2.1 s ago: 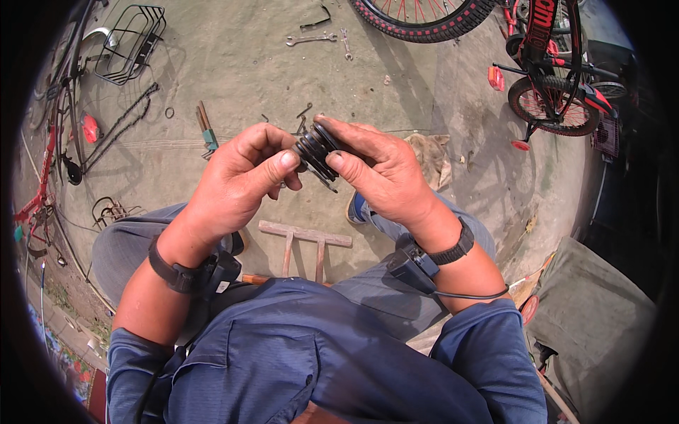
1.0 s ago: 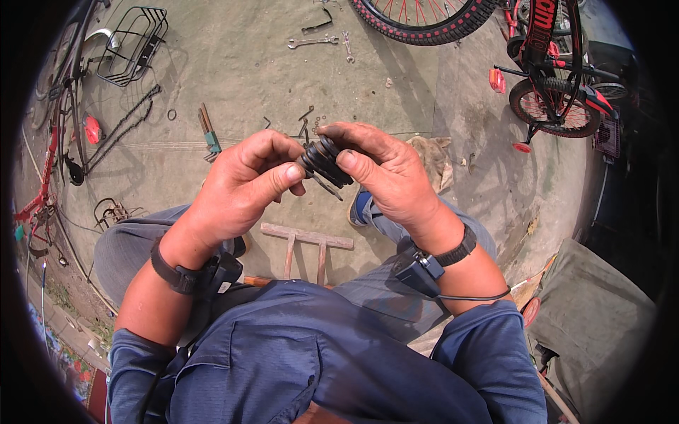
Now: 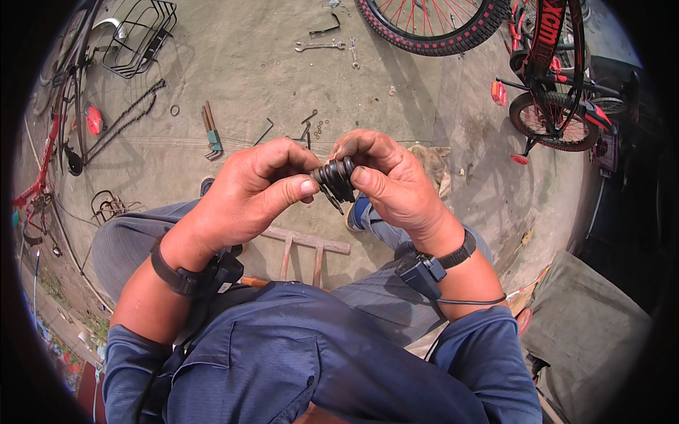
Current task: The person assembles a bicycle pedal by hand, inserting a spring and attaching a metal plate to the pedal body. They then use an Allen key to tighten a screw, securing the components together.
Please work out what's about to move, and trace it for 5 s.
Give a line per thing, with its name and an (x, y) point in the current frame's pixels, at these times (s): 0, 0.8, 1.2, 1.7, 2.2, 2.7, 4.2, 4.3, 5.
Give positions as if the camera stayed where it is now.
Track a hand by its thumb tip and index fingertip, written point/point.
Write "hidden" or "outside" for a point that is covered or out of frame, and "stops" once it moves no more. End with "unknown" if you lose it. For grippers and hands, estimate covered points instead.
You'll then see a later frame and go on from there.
black folding multi-tool body: (337, 179) (338, 175) (334, 165) (333, 160) (346, 161) (438, 120) (503, 130) (505, 130) (490, 109)
black oblong side plate: hidden hidden hidden hidden hidden (286, 188) (280, 188) (280, 189) (257, 172)
black oblong side plate: hidden hidden hidden hidden hidden (280, 181) (280, 189) (281, 189) (255, 175)
left hand: (316, 186)/(316, 172) (316, 186)/(315, 175) (315, 182)/(312, 167) (320, 178)/(310, 170) (326, 177)/(320, 172) (247, 82)/(254, 91) (263, 184)/(266, 182) (263, 186)/(267, 183) (255, 187)/(255, 187)
right hand: (355, 173)/(341, 152) (354, 168)/(336, 150) (348, 164)/(332, 137) (314, 197)/(327, 131) (327, 187)/(336, 135) (419, 131)/(427, 96) (526, 122)/(499, 98) (526, 122)/(500, 98) (506, 95)/(488, 80)

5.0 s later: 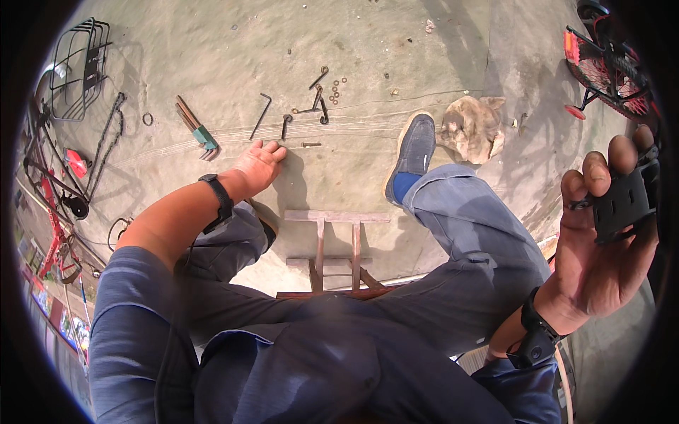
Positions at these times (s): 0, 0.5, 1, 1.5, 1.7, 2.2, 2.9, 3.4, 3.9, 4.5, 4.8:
black folding multi-tool body: (624, 199) (620, 194) (617, 194) (598, 207) (556, 226) (438, 323) (422, 311) (396, 324) (388, 305) (373, 298) (379, 310)
black oblong side plate: (267, 160) (243, 151) (250, 149) (250, 125) (253, 128) (317, 400) outside (300, 414) (300, 393) (306, 384) (309, 382)
black oblong side plate: (267, 153) (242, 148) (253, 145) (266, 118) (286, 94) (336, 172) (326, 183) (311, 201) stops
left hand: (269, 172)/(270, 170) (238, 141)/(231, 132) (235, 152)/(234, 144) (258, 137)/(255, 131) (268, 129)/(273, 112) (289, 277)/(312, 232) (258, 257)/(279, 210) (262, 260)/(257, 237) (278, 273)/(266, 256) (281, 283)/(267, 264) (281, 276)/(272, 251)
right hand: (655, 233)/(626, 117) (652, 230)/(618, 104) (649, 230)/(613, 101) (636, 249)/(596, 97) (584, 257)/(545, 118) (431, 362)/(376, 268) (401, 359)/(351, 249) (370, 360)/(340, 290) (361, 354)/(326, 254) (351, 345)/(320, 257) (354, 358)/(323, 272)

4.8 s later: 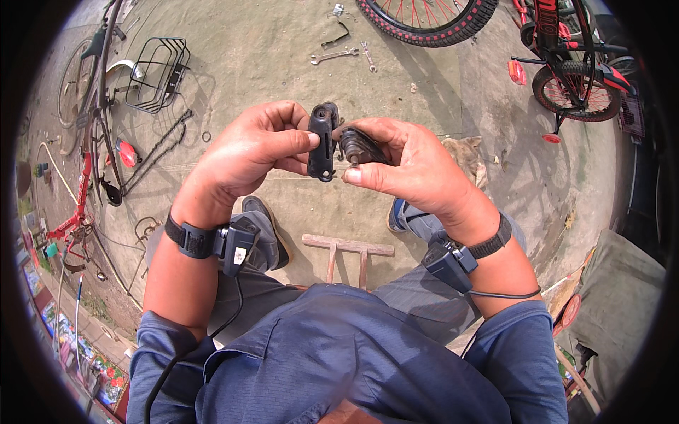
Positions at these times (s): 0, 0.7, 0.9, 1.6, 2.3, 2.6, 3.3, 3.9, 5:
black folding multi-tool body: (361, 147) (362, 150) (362, 150) (378, 132) (364, 150) (367, 145) (371, 146) (387, 134) (382, 128)
black oblong side plate: (323, 144) (321, 143) (321, 141) (308, 131) (323, 130) (327, 122) (335, 125) (319, 128) (334, 141)
black oblong side plate: (331, 131) (330, 137) (332, 135) (339, 120) (334, 132) (339, 129) (343, 126) (322, 131) (337, 143)
left hand: (315, 136)/(312, 135) (318, 132)/(313, 133) (320, 129)/(313, 129) (301, 120)/(299, 121) (322, 135)/(308, 137) (335, 141)/(321, 128) (341, 145)/(331, 123) (315, 122)/(324, 113) (329, 137)/(337, 130)
right hand: (348, 180)/(335, 139) (349, 182)/(336, 138) (350, 182)/(338, 139) (366, 149)/(355, 119) (347, 176)/(347, 138) (349, 171)/(349, 137) (354, 170)/(348, 143) (375, 140)/(357, 121) (369, 123)/(361, 109)

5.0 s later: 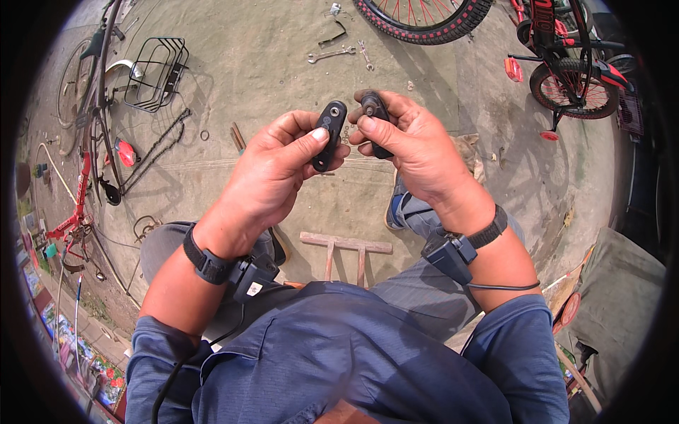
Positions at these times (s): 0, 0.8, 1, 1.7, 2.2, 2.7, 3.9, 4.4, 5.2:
black folding multi-tool body: (377, 122) (370, 132) (371, 132) (366, 133) (365, 133) (364, 135) (368, 135) (367, 134) (365, 144)
black oblong side plate: (329, 136) (340, 155) (341, 155) (342, 152) (345, 150) (340, 150) (347, 144) (346, 146) (341, 145)
black oblong side plate: (332, 138) (344, 156) (345, 157) (346, 152) (349, 149) (344, 150) (350, 145) (349, 146) (345, 145)
left hand: (324, 131)/(333, 125) (331, 150)/(346, 138) (332, 151)/(346, 141) (334, 147)/(339, 140) (333, 144)/(334, 140) (330, 144)/(332, 139) (348, 162)/(343, 138) (347, 163)/(341, 141) (342, 160)/(340, 141)
right hand: (363, 117)/(356, 104) (352, 144)/(344, 118) (354, 146)/(342, 121) (363, 122)/(349, 111) (360, 122)/(343, 111) (352, 131)/(343, 117) (351, 132)/(350, 115) (351, 132)/(348, 119) (366, 115)/(347, 119)

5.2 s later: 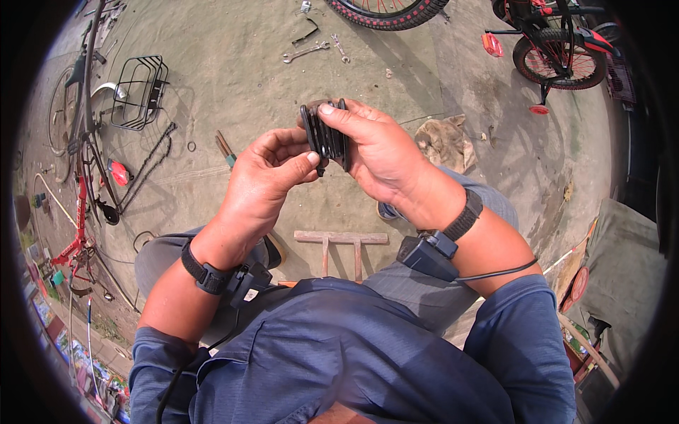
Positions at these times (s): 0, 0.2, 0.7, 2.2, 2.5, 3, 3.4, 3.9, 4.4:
black folding multi-tool body: (332, 135) (332, 134) (334, 132) (350, 119) (348, 122) (340, 134) (339, 149) (339, 144) (329, 143)
black oblong side plate: (311, 139) (311, 139) (311, 138) (287, 125) (286, 124) (297, 140) (307, 150) (299, 134) (294, 131)
black oblong side plate: (314, 139) (314, 139) (315, 138) (290, 124) (289, 124) (302, 139) (312, 148) (303, 132) (297, 130)
left hand: (312, 155)/(310, 135) (312, 155)/(310, 135) (312, 155)/(308, 134) (290, 140)/(288, 115) (291, 145)/(284, 112) (282, 147)/(290, 114) (283, 144)/(296, 123) (278, 131)/(269, 95) (294, 133)/(286, 117)
right hand: (328, 106)/(312, 113) (331, 104)/(311, 111) (326, 113)/(313, 114) (378, 66)/(331, 91) (374, 68)/(327, 97) (348, 85)/(318, 110) (317, 130)/(308, 138) (315, 142)/(309, 138) (307, 150)/(308, 143)

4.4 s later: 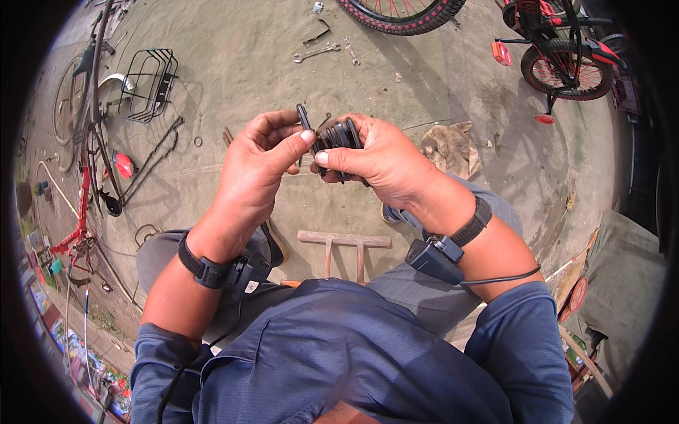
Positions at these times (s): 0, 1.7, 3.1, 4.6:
black folding multi-tool body: (342, 144) (355, 142) (363, 153) (411, 126)
black oblong side plate: (307, 130) (321, 154) (313, 158) (255, 103)
black oblong side plate: (310, 129) (324, 154) (317, 158) (370, 128)
left hand: (307, 133)/(299, 116) (319, 153)/(317, 130) (295, 143)/(315, 139) (257, 108)/(253, 108)
right hand: (320, 150)/(320, 143) (356, 109)/(337, 120) (357, 133)/(324, 131) (399, 133)/(380, 110)

